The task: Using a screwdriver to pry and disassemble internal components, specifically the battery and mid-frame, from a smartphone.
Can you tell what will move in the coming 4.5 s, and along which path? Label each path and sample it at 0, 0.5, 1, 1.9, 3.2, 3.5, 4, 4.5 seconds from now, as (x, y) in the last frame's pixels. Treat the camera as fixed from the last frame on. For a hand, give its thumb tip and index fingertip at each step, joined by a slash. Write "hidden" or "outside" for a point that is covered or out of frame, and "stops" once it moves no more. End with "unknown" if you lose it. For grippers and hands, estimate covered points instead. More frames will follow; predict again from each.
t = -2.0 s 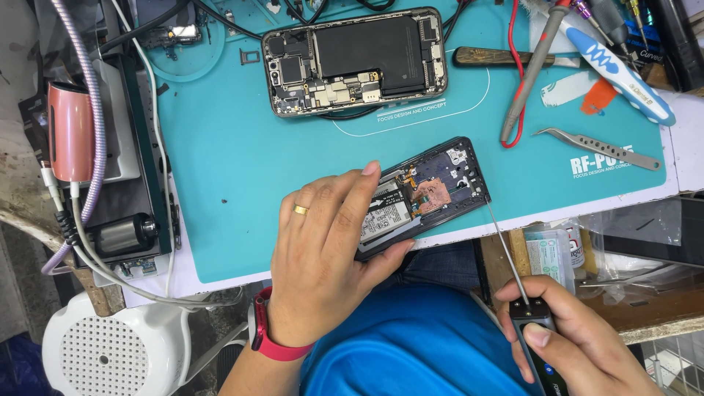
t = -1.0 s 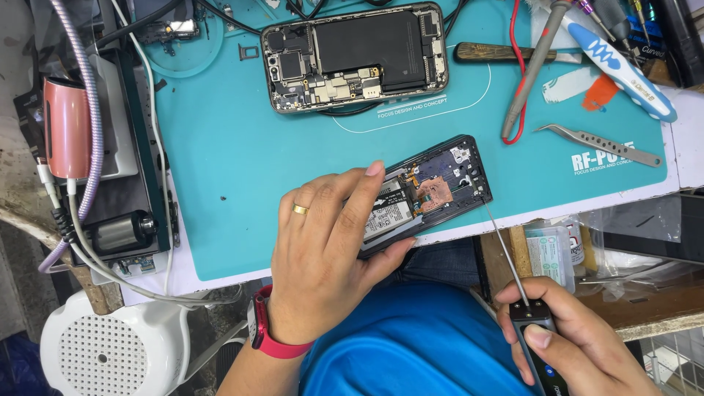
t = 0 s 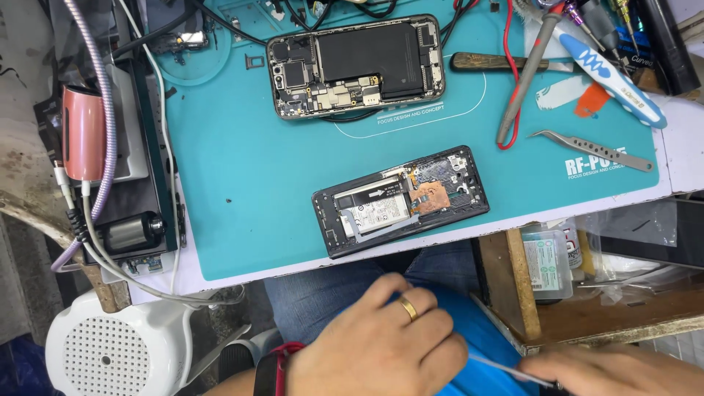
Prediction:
electric screwdriver with long thin bit: (556, 387) hidden hidden (370, 331) (383, 370) (343, 359) (368, 345) (370, 326)
curved metal tweezers: (595, 150) (595, 150) (595, 150) (592, 155) (521, 311) (629, 249) (416, 363) (591, 138)
left hand: (458, 333)/(439, 350) (435, 383)/(406, 392) outside (388, 348)/(397, 304) (399, 389)/(403, 346) (361, 378)/(361, 338) (409, 378)/(399, 318) (397, 336)/(387, 279)
right hand: outside/(511, 376) outside/(545, 389) unknown

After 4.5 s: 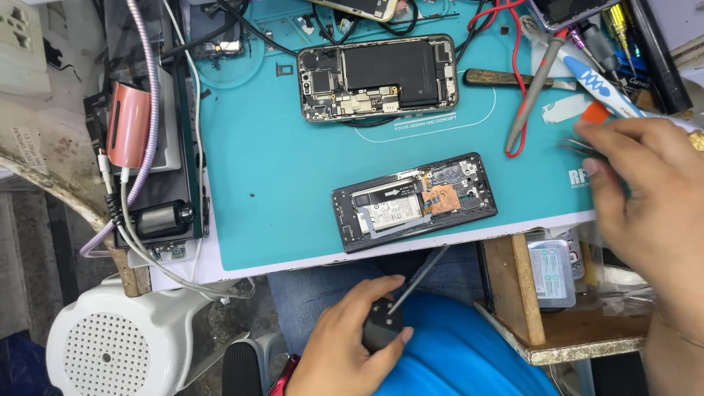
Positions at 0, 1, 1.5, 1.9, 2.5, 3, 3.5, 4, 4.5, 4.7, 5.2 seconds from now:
black phone mid-frame with white battery and copper patch: (415, 202) (414, 202) (425, 209) (422, 209) (425, 212) (420, 198) (420, 197) (420, 198) (421, 197) (421, 202) (413, 220)
electric screwdriver with long thin bit: (383, 322) (550, 326) (523, 344) (510, 339) (513, 342) (539, 324) (545, 317) (551, 321) (552, 319) (566, 310) (545, 306)
left hand: (409, 332)/(400, 279) (425, 243)/(408, 154) (420, 240)/(423, 173) (424, 243)/(419, 176) (426, 236)/(421, 181) (416, 241)/(422, 163) (415, 236)/(425, 159) (415, 236)/(428, 159) (416, 238)/(427, 154) (412, 241)/(430, 153) (394, 235)/(457, 209)
right hand: (593, 158)/(582, 126) (567, 326)/(517, 300) (529, 350)/(497, 325) (513, 342)/(481, 319) (514, 346)/(485, 321) (531, 335)/(508, 299) (537, 331)/(519, 292) (544, 334)/(523, 296) (547, 330)/(523, 295) (565, 322)/(532, 286) (535, 312)/(520, 288)

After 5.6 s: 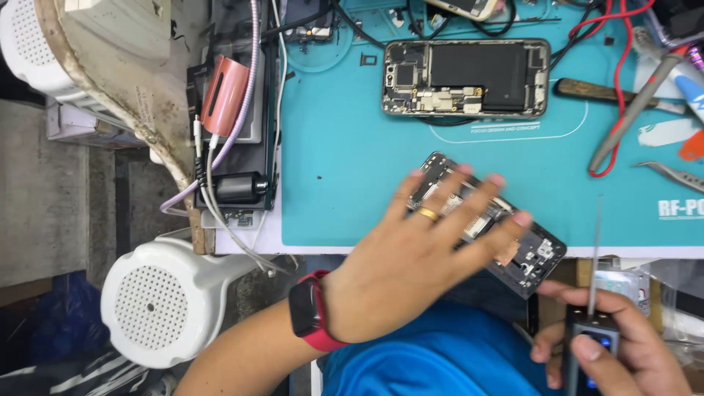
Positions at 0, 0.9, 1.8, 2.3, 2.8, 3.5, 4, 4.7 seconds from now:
electric screwdriver with long thin bit: (591, 332) hidden outside outside (618, 394) (625, 383) (625, 374) (619, 366)
left hand: (475, 275)/(521, 214) (508, 314)/(494, 190) (511, 309)/(491, 196) (512, 307)/(492, 195) (507, 312)/(492, 197) stops

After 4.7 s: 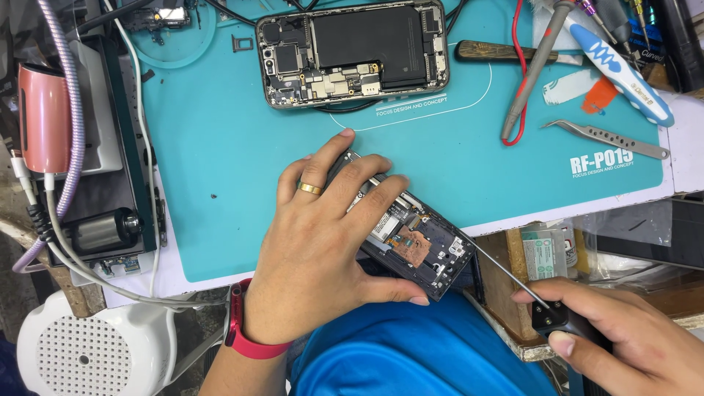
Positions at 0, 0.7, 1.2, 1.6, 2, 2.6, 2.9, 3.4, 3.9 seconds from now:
black phone mid-frame with white battery and copper patch: (394, 225) (393, 225) (390, 230) (367, 251) (397, 231) (414, 196) (417, 190) stops
electric screwdriver with long thin bit: (556, 320) (571, 302) (511, 278) (441, 330) (471, 320) (477, 359) (478, 355) (480, 355) (482, 350)
left hand: (435, 311)/(402, 187) (433, 309)/(403, 187) (386, 284)/(321, 221) (423, 326)/(344, 228) (404, 295)/(389, 219) (401, 290)/(389, 177) (394, 276)/(379, 185) stops
right hand: (553, 333)/(521, 289) (565, 314)/(532, 282) (485, 289)/(477, 237) (426, 358)/(408, 295) (467, 339)/(436, 289) (472, 368)/(442, 330) (473, 365)/(442, 327) (474, 366)/(447, 327) (476, 363)/(449, 323)

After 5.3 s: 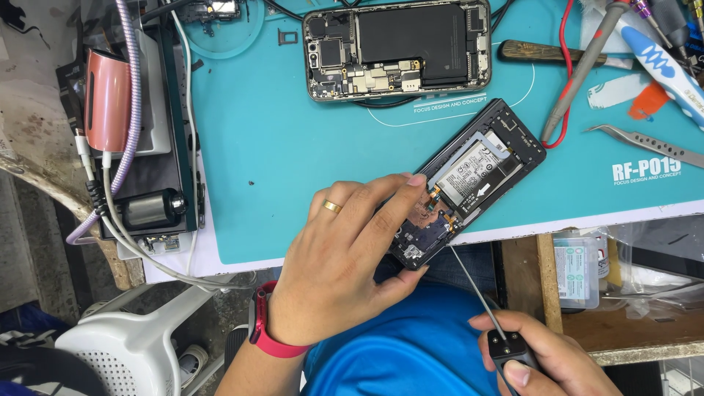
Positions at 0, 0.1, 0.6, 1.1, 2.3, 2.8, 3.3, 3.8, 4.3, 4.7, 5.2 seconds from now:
electric screwdriver with long thin bit: (509, 350) (510, 349) (514, 345) (517, 340) (524, 335) (526, 332) (527, 329) (530, 325) (564, 332) (532, 348) (387, 375)
curved metal tweezers: (652, 143) (652, 143) (652, 143) (652, 143) (652, 143) (652, 143) (652, 143) (652, 143) (652, 143) (652, 143) (640, 134)
left hand: (421, 262)/(421, 184) (420, 262)/(421, 185) (419, 256)/(419, 185) (419, 255)/(419, 183) (417, 255)/(418, 181) (415, 254)/(418, 181) (416, 253)/(417, 181) (412, 256)/(417, 181) (419, 256)/(418, 183) (486, 387)/(492, 293) (404, 392)/(418, 342)
right hand: (504, 363)/(473, 326) (505, 360)/(474, 325) (511, 357)/(476, 320) (515, 351)/(478, 315) (521, 342)/(485, 308) (523, 342)/(487, 308) (526, 340)/(488, 305) (529, 338)/(491, 301) (565, 344)/(527, 298) (577, 390)/(538, 265) (635, 145)/(645, 109)

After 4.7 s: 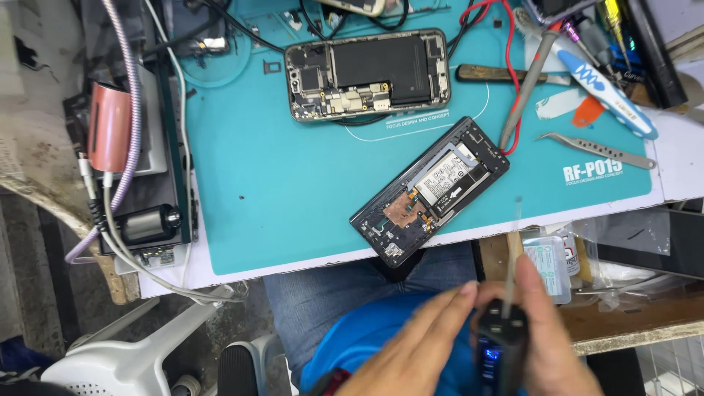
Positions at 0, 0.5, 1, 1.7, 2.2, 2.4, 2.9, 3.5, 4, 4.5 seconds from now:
black phone mid-frame with white battery and copper patch: (429, 192) (429, 192) (429, 192) (429, 192) (429, 192) (429, 192) (429, 192) (429, 192) (446, 178) (449, 172)
electric screwdriver with long thin bit: (503, 332) (369, 361) (351, 378) (375, 377) (336, 380) (320, 379) (303, 346) (427, 329) (622, 259) (611, 255)
curved metal tweezers: (600, 150) (587, 141) (490, 310) (489, 306) (471, 333) (465, 342) (534, 254) (626, 137) stops
left hand: (457, 364)/(462, 282) (383, 372)/(397, 330) (364, 389)/(371, 349) (393, 390)/(392, 351) (352, 383)/(341, 370) (360, 395)/(344, 337) (323, 354)/(322, 309) (433, 394)/(419, 279) (463, 211)/(417, 160) (482, 225)/(425, 174)
right hand: (538, 362)/(507, 259) (580, 148)/(584, 116) (463, 319)/(440, 294) (453, 314)/(440, 308) unknown

